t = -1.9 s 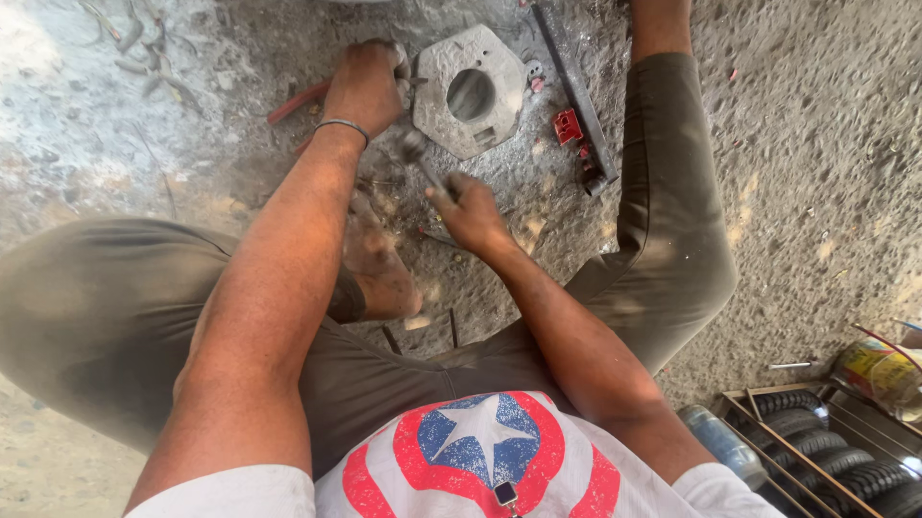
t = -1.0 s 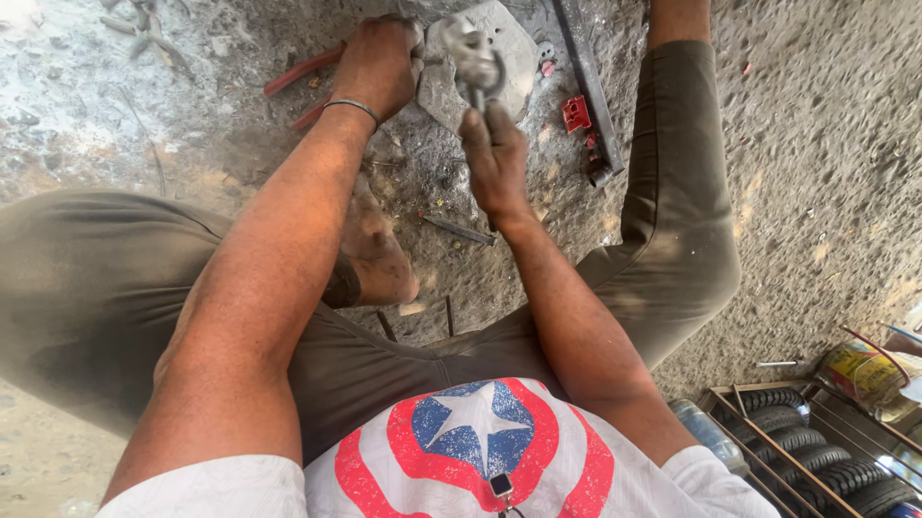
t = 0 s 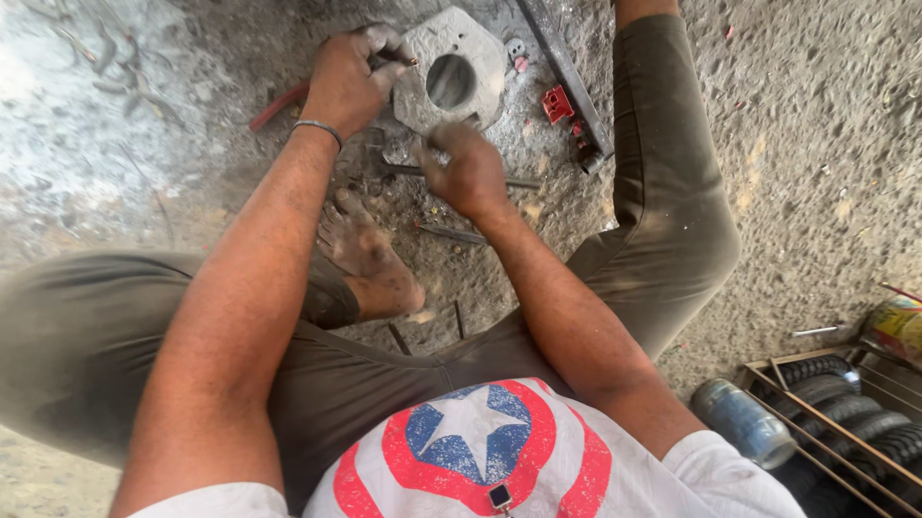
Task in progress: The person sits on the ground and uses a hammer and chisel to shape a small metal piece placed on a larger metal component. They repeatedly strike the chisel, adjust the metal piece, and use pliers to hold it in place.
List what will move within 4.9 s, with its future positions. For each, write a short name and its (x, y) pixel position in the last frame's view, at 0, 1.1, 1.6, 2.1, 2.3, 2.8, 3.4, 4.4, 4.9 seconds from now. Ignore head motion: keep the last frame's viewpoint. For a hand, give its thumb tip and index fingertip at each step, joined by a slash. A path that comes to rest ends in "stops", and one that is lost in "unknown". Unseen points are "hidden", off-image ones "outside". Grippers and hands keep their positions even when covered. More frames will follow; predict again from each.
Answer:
metal hammer: (418, 170) (423, 181) (423, 181) (423, 181) (423, 181) (423, 181) (423, 181) (433, 143) (442, 104)
small thin metal piece: (408, 62) (455, 84) hidden hidden hidden hidden hidden (410, 69) (403, 74)
left hand: (403, 71)/(404, 60) (418, 73)/(418, 63) (430, 44)/(421, 41) (111, 41)/(91, 35) (145, 83)/(123, 77) (154, 93)/(127, 84) (216, 44)/(187, 53) (396, 76)/(386, 69) (399, 76)/(387, 69)
right hand: (420, 148)/(433, 141) (459, 103)/(467, 104) (473, 73)/(482, 62) (437, 96)/(444, 100) (425, 122)/(432, 123) (416, 131)/(425, 129) (415, 185)/(415, 159) (444, 168)/(448, 182) (452, 116)/(456, 138)

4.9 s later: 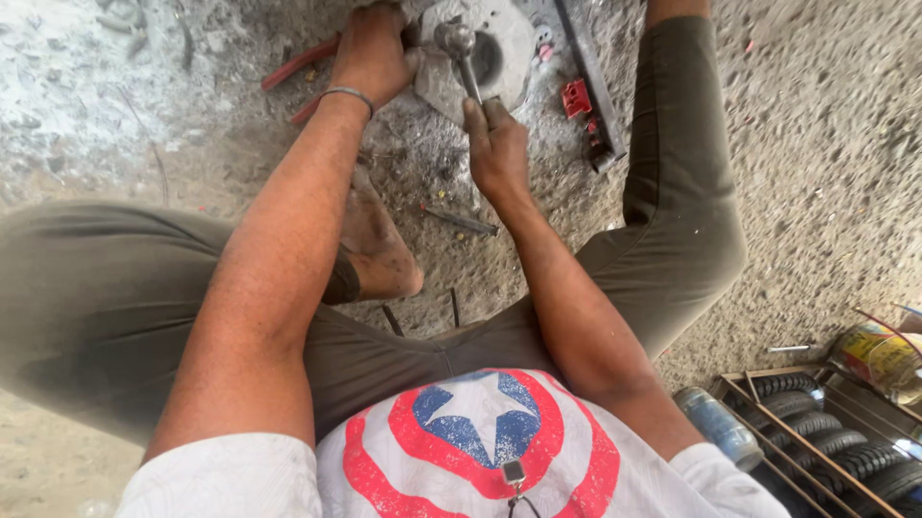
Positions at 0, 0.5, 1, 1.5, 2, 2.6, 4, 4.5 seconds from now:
metal hammer: (470, 82) (472, 94) (480, 87) (476, 88) (470, 91) (475, 87) (447, 127) (440, 182)
small thin metal piece: (425, 49) (423, 47) (419, 43) (422, 42) (423, 44) (423, 45) (421, 8) (490, 80)
left hand: (421, 51)/(409, 42) (412, 45)/(406, 40) (410, 45)/(400, 36) (414, 39)/(401, 38) (412, 41)/(405, 36) (414, 44)/(406, 39) (413, 18)/(400, 21) (478, 61)/(475, 50)
right hand: (474, 98)/(474, 121) (474, 106)/(469, 129) (480, 100)/(470, 122) (475, 99)/(471, 125) (472, 101)/(467, 122) (473, 104)/(474, 130) (443, 145)/(455, 153) (474, 89)/(487, 70)

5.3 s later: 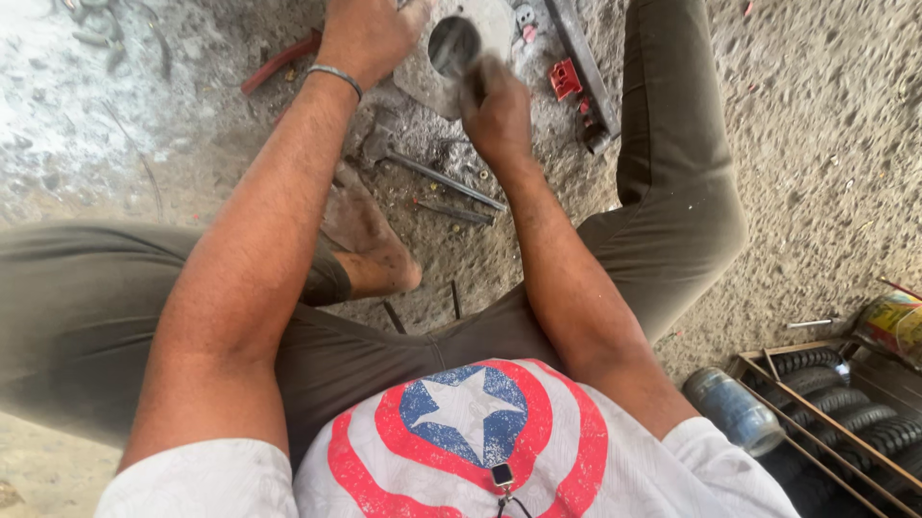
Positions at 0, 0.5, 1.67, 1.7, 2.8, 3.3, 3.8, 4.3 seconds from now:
metal hammer: (431, 174) (431, 174) (431, 174) (431, 174) (431, 174) (431, 174) (416, 163) (450, 76)
small thin metal piece: (465, 65) (456, 75) (457, 77) (463, 76) (457, 49) (409, 21) stops
right hand: (467, 71)/(474, 76) (464, 78)/(469, 82) (464, 87)/(470, 81) (467, 83)/(473, 79) (475, 65)/(469, 54) (434, 156)/(441, 151) (424, 177)/(434, 164) (474, 107)/(469, 127)

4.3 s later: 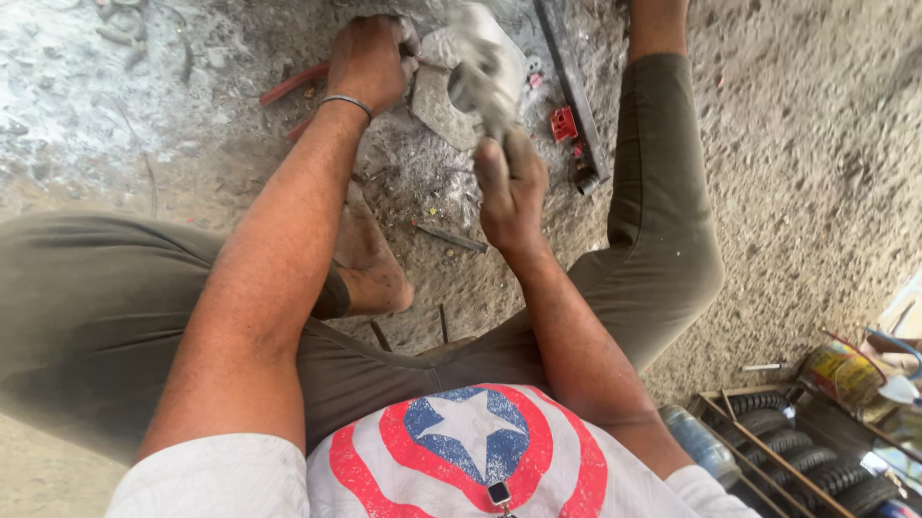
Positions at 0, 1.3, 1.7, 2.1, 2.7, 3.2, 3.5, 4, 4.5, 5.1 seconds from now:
metal hammer: (493, 118) (480, 112) (458, 118) (482, 124) (476, 122) (461, 116) (502, 111) (513, 106) (517, 106) (476, 105)
left hand: (410, 61)/(408, 52) (406, 58)/(403, 53) (414, 66)/(406, 61) (412, 66)/(404, 60) (414, 64)/(398, 59) (417, 57)/(392, 60) stops
right hand: (488, 144)/(479, 162) (475, 119)/(467, 149) (454, 122)/(449, 142) (473, 126)/(468, 152) (468, 119)/(460, 149) (455, 120)/(452, 147) (484, 117)/(471, 122) (495, 112)/(484, 139) (498, 113)/(489, 140) (469, 114)/(464, 143)

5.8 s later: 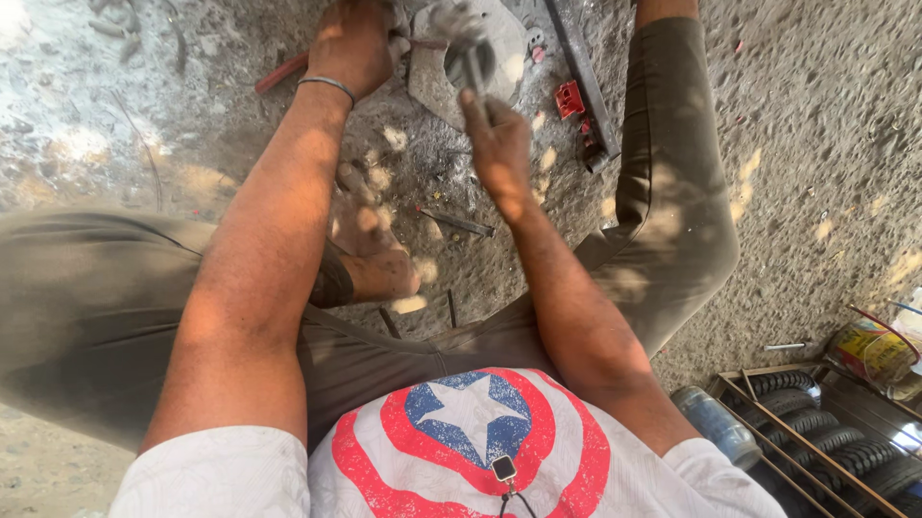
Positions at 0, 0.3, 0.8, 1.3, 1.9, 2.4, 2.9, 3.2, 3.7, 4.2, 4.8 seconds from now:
metal hammer: (474, 78) (464, 90) (433, 164) (435, 148) stops
small thin metal piece: (426, 43) (417, 41) (441, 39) (484, 70) (468, 78) (493, 73) (477, 96) (483, 60) (469, 78) (473, 92) (484, 64)
left hand: (402, 39)/(388, 32) (404, 42)/(394, 36) (425, 47)/(410, 38) (465, 105)/(461, 89) (462, 53)/(457, 61) (421, 19)/(409, 20) (405, 32)/(403, 23) (425, 25)/(409, 14) (427, 34)/(413, 26) (437, 32)/(418, 21) (431, 27)/(411, 24)
right hand: (466, 95)/(463, 126) (459, 101)/(459, 132) (427, 160)/(442, 166) (480, 86)/(478, 90) (476, 91)/(477, 95) (501, 82)/(508, 85) (479, 96)/(487, 97) (484, 92)/(494, 94) (472, 103)/(484, 99) (481, 93)/(489, 92) (478, 92)/(477, 91)

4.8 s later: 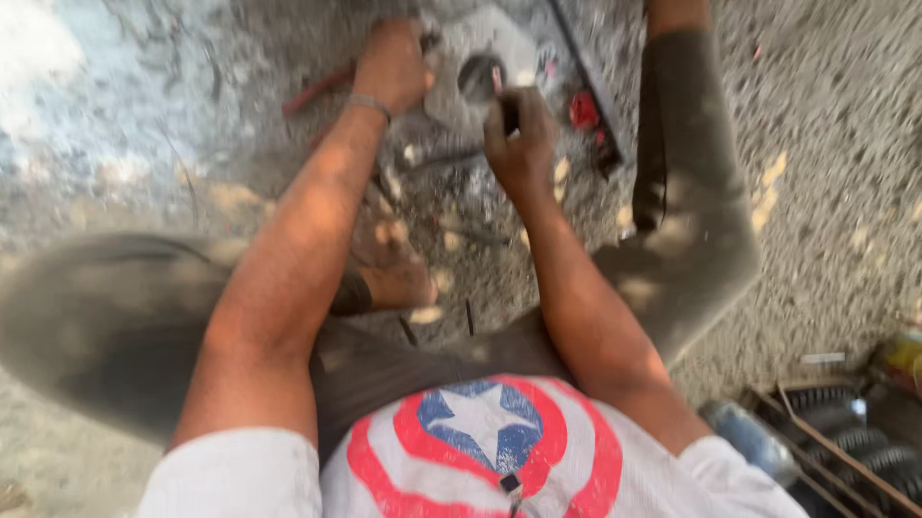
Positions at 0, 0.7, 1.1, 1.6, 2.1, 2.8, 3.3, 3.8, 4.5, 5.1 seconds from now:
small thin metal piece: (497, 81) (496, 82) (500, 79) (500, 89) (493, 84) (493, 76) (485, 103) (486, 103) (485, 101) (483, 91)
left hand: (445, 48)/(427, 46) (447, 62)/(435, 57) (496, 94)/(499, 83) (498, 93)/(498, 77) (445, 22)/(425, 16) (453, 50)/(437, 47) (456, 54)/(439, 43) (450, 56)/(438, 58) (449, 59)/(435, 62) (445, 62)/(428, 63)
right hand: (492, 107)/(491, 106) (487, 115)/(496, 108) (492, 94)/(515, 102) (500, 96)/(512, 80) (498, 106)/(507, 105) (496, 106)/(505, 103) (492, 115)/(500, 109) stops

